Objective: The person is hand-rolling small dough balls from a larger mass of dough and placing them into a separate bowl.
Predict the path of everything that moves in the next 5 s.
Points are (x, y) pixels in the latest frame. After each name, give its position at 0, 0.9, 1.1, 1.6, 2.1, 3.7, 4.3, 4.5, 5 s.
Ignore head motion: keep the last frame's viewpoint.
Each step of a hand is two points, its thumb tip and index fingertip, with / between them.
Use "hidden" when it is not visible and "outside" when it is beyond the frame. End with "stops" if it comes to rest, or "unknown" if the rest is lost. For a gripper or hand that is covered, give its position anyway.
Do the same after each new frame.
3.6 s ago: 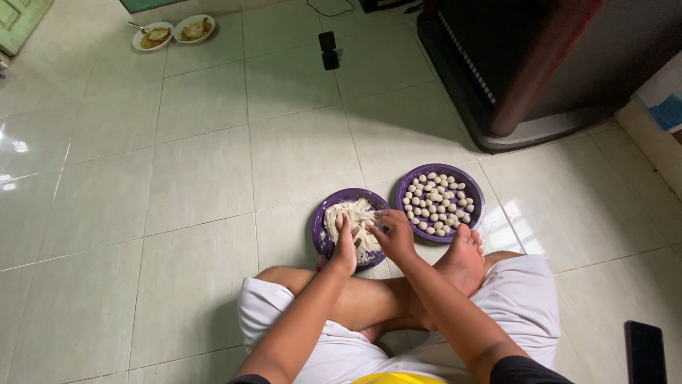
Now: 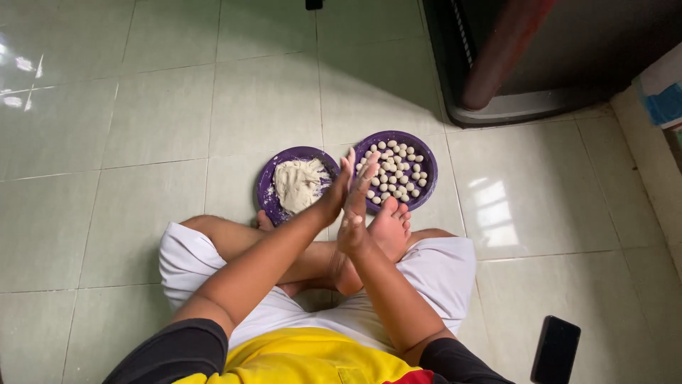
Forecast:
small dough ball: hidden hidden hidden hidden hidden hidden hidden (354, 195) (343, 215)
left hand: (331, 161)/(342, 133) (366, 205)/(357, 157) (331, 194)/(358, 157) (319, 180)/(351, 159) (329, 222)/(347, 164) (333, 180)/(359, 171) (352, 180)/(362, 163) (351, 131)/(357, 110) (343, 185)/(350, 165)
right hand: (360, 221)/(375, 162) (369, 209)/(388, 157) (361, 213)/(385, 157) (341, 216)/(376, 162) (333, 214)/(364, 158) (377, 201)/(396, 155) (372, 195)/(395, 189) (371, 211)/(379, 161) (365, 194)/(379, 161)

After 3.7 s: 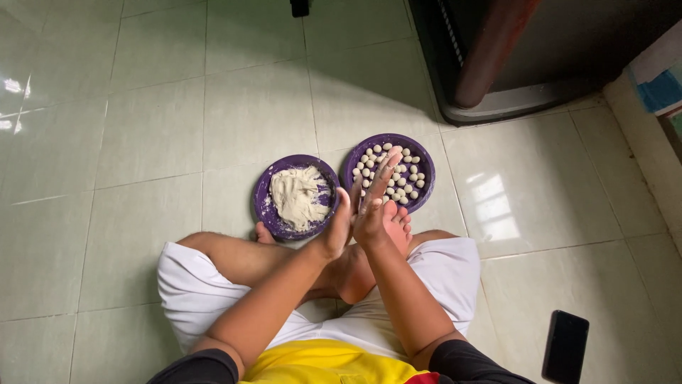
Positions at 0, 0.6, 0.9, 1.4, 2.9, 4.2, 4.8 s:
small dough ball: hidden hidden (354, 197) (344, 216) (423, 162) hidden hidden
left hand: (333, 182)/(359, 171) (352, 181)/(362, 162) (349, 132)/(355, 108) (343, 187)/(349, 165) (408, 176)/(392, 144) (298, 204)/(296, 177) (308, 194)/(307, 179)
right hand: (378, 203)/(396, 154) (373, 194)/(395, 187) (372, 214)/(379, 161) (365, 195)/(379, 159) (457, 151)/(445, 141) (299, 193)/(309, 169) (314, 194)/(315, 182)

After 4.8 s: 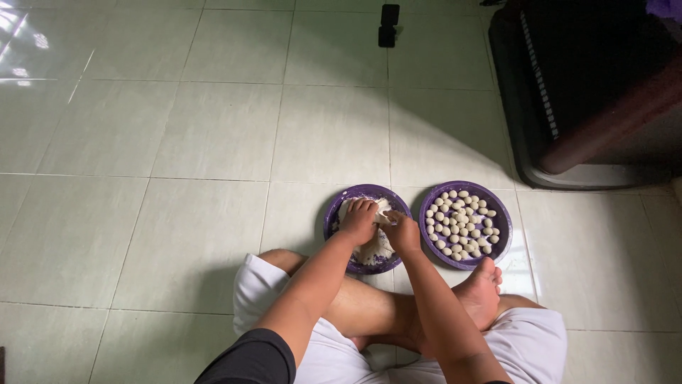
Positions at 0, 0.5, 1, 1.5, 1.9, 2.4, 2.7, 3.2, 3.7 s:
small piece of dough: hidden hidden (386, 219) (385, 221) (395, 219) (393, 232) (388, 232) (388, 229) (385, 225)
left hand: (375, 225)/(377, 209) (381, 222)/(383, 215) (377, 223)/(379, 219) (378, 222)/(380, 223) (380, 223)/(385, 221) (387, 237)/(387, 226) (386, 236)/(384, 230) (386, 230)/(384, 223) (385, 225)/(381, 218)
right hand: (383, 226)/(385, 214) (387, 222)/(387, 215) (386, 227)/(386, 218) (386, 226)/(387, 221) (397, 216)/(399, 210) (387, 233)/(390, 224) (384, 235)/(388, 224) (385, 235)/(389, 228) (389, 231)/(388, 225)

